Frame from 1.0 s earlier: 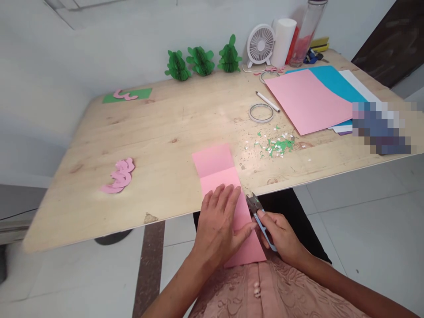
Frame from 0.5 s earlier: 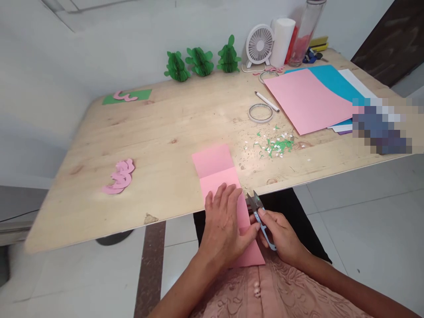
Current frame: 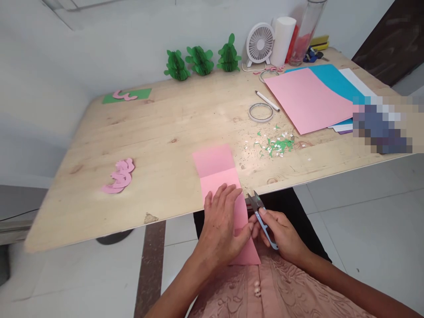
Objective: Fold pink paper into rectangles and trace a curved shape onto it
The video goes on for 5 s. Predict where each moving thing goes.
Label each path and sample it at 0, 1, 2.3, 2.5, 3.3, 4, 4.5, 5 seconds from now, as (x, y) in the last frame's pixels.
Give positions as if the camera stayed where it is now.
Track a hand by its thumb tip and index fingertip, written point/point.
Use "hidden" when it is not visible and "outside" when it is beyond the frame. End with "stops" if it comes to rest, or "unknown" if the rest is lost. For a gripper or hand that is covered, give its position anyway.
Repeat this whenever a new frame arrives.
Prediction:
creased pink paper strip: (227, 205) (226, 204) (230, 210) (230, 209) (230, 210) (234, 217) (235, 220) (236, 221)
blue-handled thread snips: (262, 219) (259, 224) (256, 216) (254, 212) (250, 205) (249, 196) (252, 204) (253, 208)
left hand: (245, 220)/(243, 192) (236, 221)/(240, 192) (228, 192)/(227, 172) (230, 193)/(228, 173) (232, 194)/(230, 174) (235, 203)/(234, 182) (230, 196)/(230, 179) (237, 201)/(234, 179)
right hand: (257, 208)/(247, 227) (253, 214)/(248, 234) (248, 205)/(254, 230) (247, 202)/(253, 228) (247, 198)/(254, 218) (248, 197)/(255, 215) (249, 203)/(258, 219) (249, 205)/(257, 223)

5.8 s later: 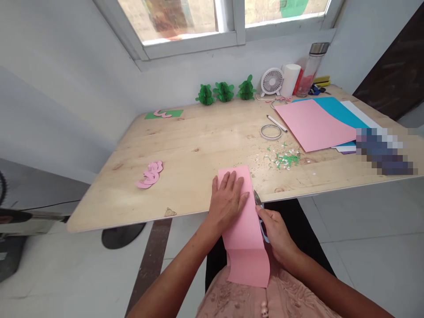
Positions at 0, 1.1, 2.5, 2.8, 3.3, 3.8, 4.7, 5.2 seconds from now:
blue-handled thread snips: (260, 213) (260, 204) (263, 215) (264, 218) (266, 222) (273, 230) stops
left hand: (244, 193)/(242, 180) (248, 200)/(244, 181) (234, 205)/(243, 190) (233, 211)/(240, 197) (241, 201)/(245, 191) (235, 202)/(236, 186) unknown
right hand: (255, 206)/(256, 222) (256, 205)/(257, 219) (261, 212)/(263, 231) (262, 216)/(261, 233) (258, 228)/(270, 241) (262, 234)/(273, 247) (272, 217)/(270, 239) (272, 219)/(267, 239)

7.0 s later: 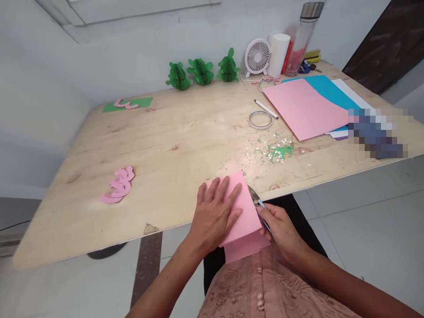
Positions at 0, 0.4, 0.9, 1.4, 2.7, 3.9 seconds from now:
blue-handled thread snips: (260, 205) (258, 203) (257, 199) (256, 196) (252, 189) (252, 182)
right hand: (254, 206)/(258, 223) (254, 205)/(258, 225) (255, 201)/(262, 225) (254, 200)/(262, 219) (253, 194)/(255, 206) (253, 188)/(256, 194)

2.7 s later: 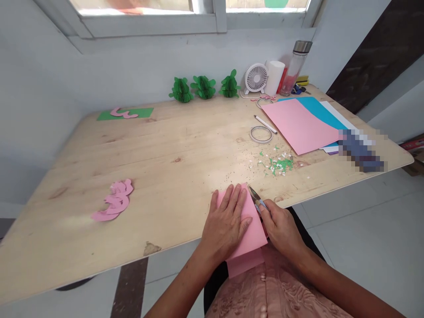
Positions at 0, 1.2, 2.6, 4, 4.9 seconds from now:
creased pink paper strip: (244, 229) (241, 229) (240, 225) (253, 241) (248, 224)
blue-handled thread snips: (259, 201) (258, 194) (261, 193) (259, 195) (260, 185)
left hand: (250, 217)/(246, 192) (251, 217)/(248, 191) (237, 181)/(243, 177) (251, 189)/(243, 201) (232, 175)/(229, 184)
right hand: (260, 206)/(262, 218) (259, 200)/(262, 206) (262, 197)/(261, 209) (263, 202)/(262, 214) (257, 197)/(258, 205)

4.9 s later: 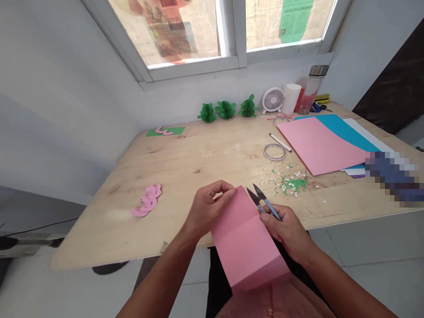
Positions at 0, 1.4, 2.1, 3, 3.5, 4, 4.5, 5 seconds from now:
creased pink paper strip: (248, 240) (231, 204) (219, 202) (229, 193) (230, 203) (231, 199) stops
blue-handled thread snips: (264, 203) (252, 214) (252, 199) (244, 216) (269, 219) (272, 238) (266, 242) (264, 246)
left hand: (237, 190)/(234, 198) (189, 207)/(188, 213) (198, 233)/(193, 236) (207, 227)/(201, 208) (209, 239)/(213, 240) (210, 231)/(213, 234) (216, 225)/(214, 227) (216, 222)/(220, 203)
right hand: (259, 215)/(262, 224) (248, 221)/(245, 228) (246, 206)/(243, 205) (238, 224)/(241, 233) (275, 226)/(264, 222) (271, 244)/(268, 236) (265, 248)/(275, 249) (263, 252)/(272, 253)

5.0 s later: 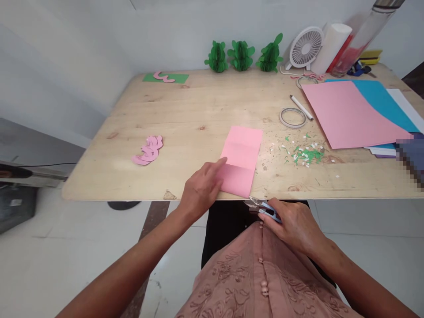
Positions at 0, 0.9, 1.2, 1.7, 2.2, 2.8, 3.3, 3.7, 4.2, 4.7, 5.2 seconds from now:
blue-handled thread snips: (264, 208) (263, 207) (262, 207) (261, 208) (257, 209) (250, 209) (255, 208) (256, 209) (268, 210) (268, 211) (262, 211)
left hand: (219, 180)/(226, 163) (242, 190)/(255, 176) (247, 194)/(257, 177) (247, 194)/(257, 177) (248, 194)/(257, 177) (247, 194)/(258, 177) (237, 185)/(248, 170) (242, 193)/(250, 174) stops
right hand: (263, 213)/(271, 215) (261, 212)/(269, 214) (260, 212)/(269, 213) (260, 212)/(269, 214) (257, 212)/(265, 214) (251, 211)/(258, 214) (255, 210)/(262, 213) (256, 213)/(263, 214) (266, 213)/(273, 213) (265, 214)/(272, 214) (260, 216)/(268, 219)

